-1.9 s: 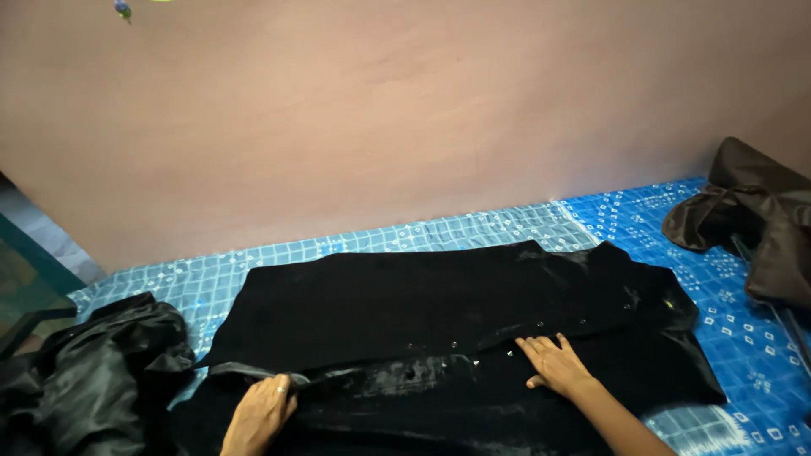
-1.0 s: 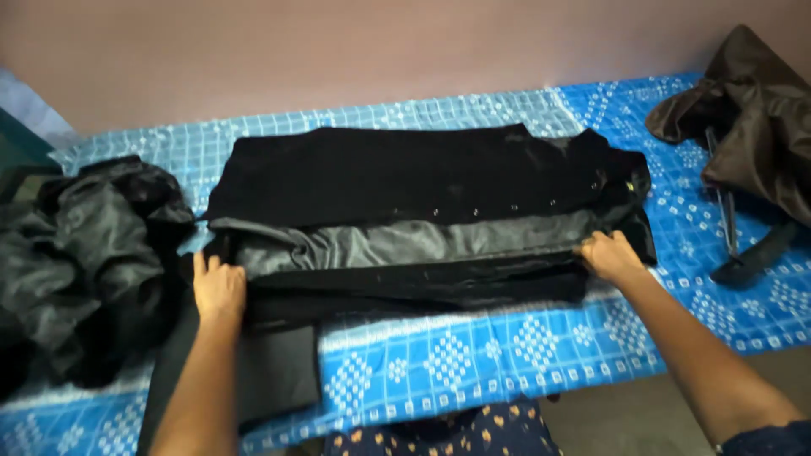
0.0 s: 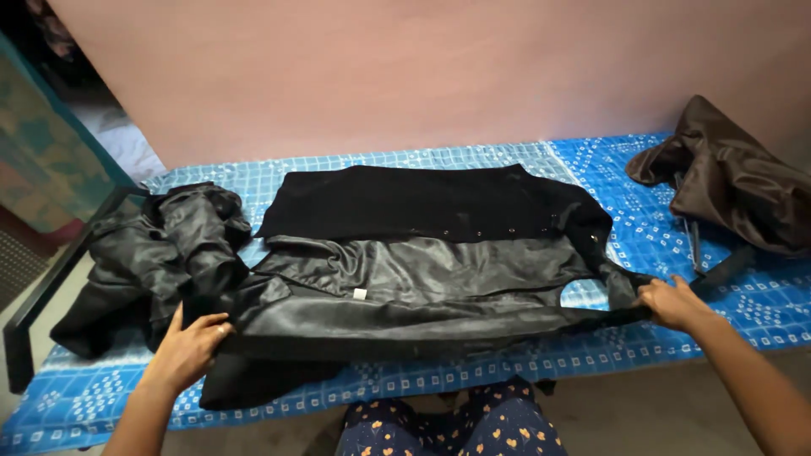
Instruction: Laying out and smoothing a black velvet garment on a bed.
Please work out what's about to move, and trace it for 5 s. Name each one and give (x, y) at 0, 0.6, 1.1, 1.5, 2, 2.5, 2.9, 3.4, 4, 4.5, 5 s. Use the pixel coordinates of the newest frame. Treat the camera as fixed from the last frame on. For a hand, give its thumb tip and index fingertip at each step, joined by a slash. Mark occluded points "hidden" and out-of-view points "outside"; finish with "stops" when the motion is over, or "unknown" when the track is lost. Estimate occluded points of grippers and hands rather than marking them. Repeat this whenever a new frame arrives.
black velvet sleeveless jacket: (428, 260) (434, 266) (430, 281) (430, 286) (432, 270) (433, 267) (434, 266) (444, 275) (447, 284) (452, 288) (456, 276)
left hand: (210, 346)/(233, 325) (231, 350)/(238, 348) (245, 378)/(253, 375) (247, 397)/(258, 394) (298, 321)/(285, 324) (293, 292)/(288, 288) (290, 290)/(270, 277) (284, 329)/(270, 320) (231, 342)/(241, 324) (254, 260)/(245, 261) (268, 291)/(234, 294)
right hand: (652, 319)/(637, 306) (654, 300)/(650, 298) (665, 306)/(657, 304) (664, 307)/(653, 303) (648, 296)/(641, 294) (648, 300)/(643, 297) (643, 296)/(640, 296) (671, 319)/(659, 313) (713, 321)/(710, 306) (693, 287)/(696, 272) (654, 264)/(676, 251)

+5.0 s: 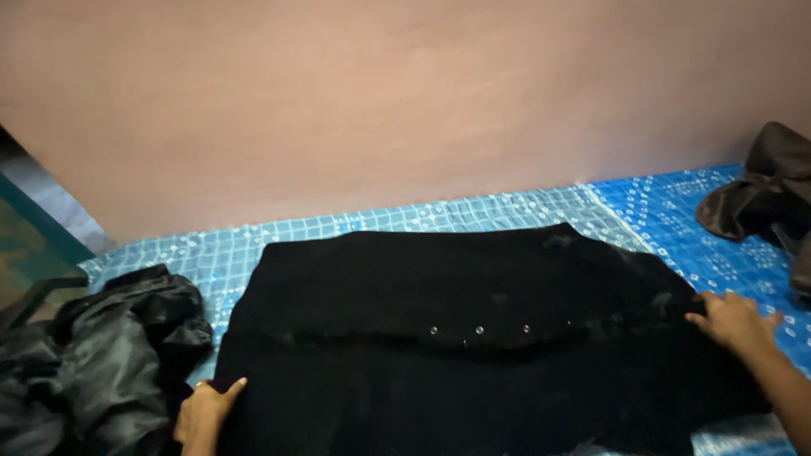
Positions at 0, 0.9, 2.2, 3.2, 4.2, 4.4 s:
black velvet sleeveless jacket: (459, 348) (465, 337) (449, 338) (441, 334) (451, 370) (446, 369)
left hand: (243, 380)/(204, 385) (344, 413)/(332, 382) outside/(292, 421) outside/(257, 427) (397, 425)/(399, 388) (441, 422)/(435, 386)
right hand: (686, 320)/(709, 302) (595, 352)/(606, 321) (675, 425)/(630, 389) (614, 400)/(589, 377) (498, 421)/(508, 385) (451, 422)/(461, 382)

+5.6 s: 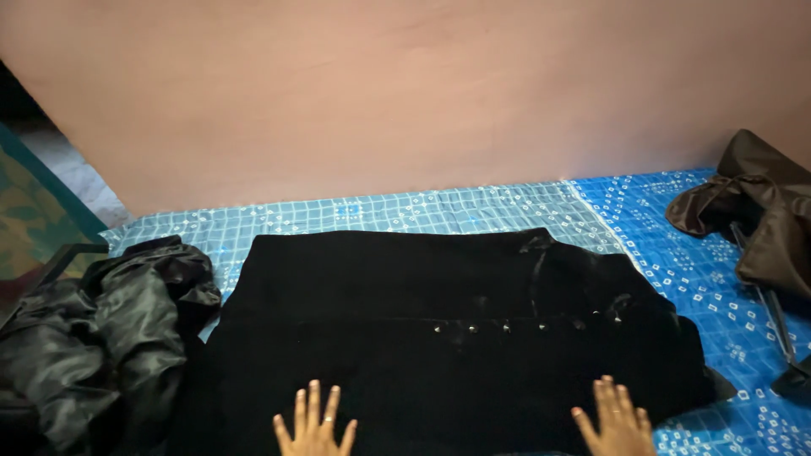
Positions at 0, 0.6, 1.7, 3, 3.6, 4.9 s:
black velvet sleeveless jacket: (438, 337) (427, 341) (407, 362) (414, 369) (422, 371) (412, 372)
left hand: (356, 422)/(333, 388) (446, 428)/(434, 395) outside/(579, 413) outside/(607, 440) outside/(614, 441) (505, 426)/(483, 387)
right hand: (572, 408)/(596, 379) (506, 412)/(515, 379) (708, 420)/(697, 410) (751, 432)/(734, 397) (721, 402)/(728, 378) (642, 356)/(653, 358)

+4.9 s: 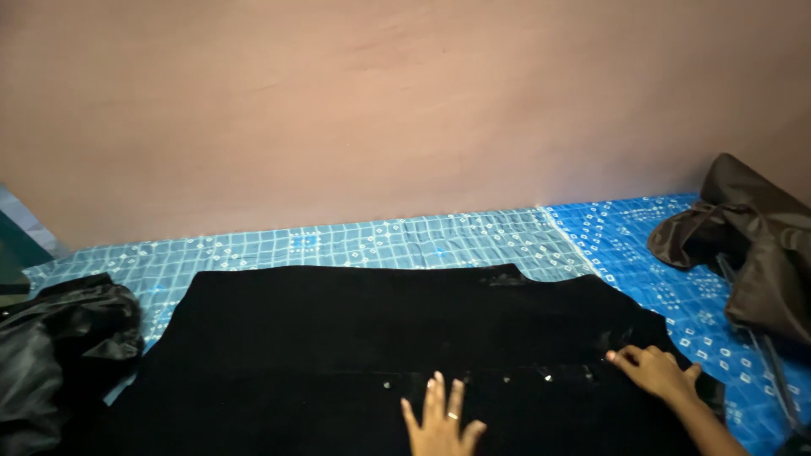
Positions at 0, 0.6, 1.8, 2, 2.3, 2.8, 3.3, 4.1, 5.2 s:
black velvet sleeveless jacket: (395, 376) (396, 376) (393, 378) (390, 382) (393, 377) (385, 387) (375, 392) (383, 389) (387, 384)
left hand: (482, 427)/(462, 389) (347, 387)/(343, 371) (443, 425)/(431, 390) (420, 428)/(397, 389) (329, 426)/(298, 398) (472, 413)/(451, 369) (536, 381)/(537, 356) (539, 384)/(553, 373) (564, 385)/(561, 372)
right hand: (615, 357)/(626, 359) (614, 377)/(634, 377) (439, 416)/(445, 379) (471, 416)/(483, 375) (537, 403)/(548, 363) (558, 400)/(575, 369) (570, 373)/(563, 349) (582, 390)/(581, 385) (579, 400)/(583, 383)

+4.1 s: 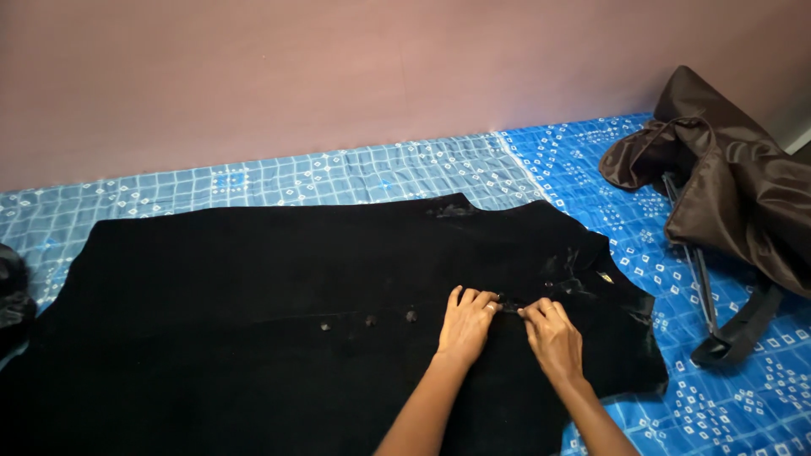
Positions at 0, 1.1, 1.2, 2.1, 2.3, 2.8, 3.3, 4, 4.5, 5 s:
left hand: (486, 315)/(499, 304) (509, 314)/(507, 303) (511, 314)/(507, 305) (504, 302)/(498, 310) (505, 307)/(502, 308) (507, 307)/(506, 304) (496, 292)/(502, 290) (500, 293)/(499, 287) (499, 293)/(499, 286) (508, 295)/(503, 287)
right hand: (526, 317)/(524, 313) (522, 327)/(526, 311) (521, 321)/(525, 311) (511, 313)/(510, 309) (511, 313)/(509, 311) (512, 300)/(512, 302) (508, 303)/(506, 304) (515, 302)/(510, 300) (507, 300)/(507, 298) (509, 298)/(509, 297)

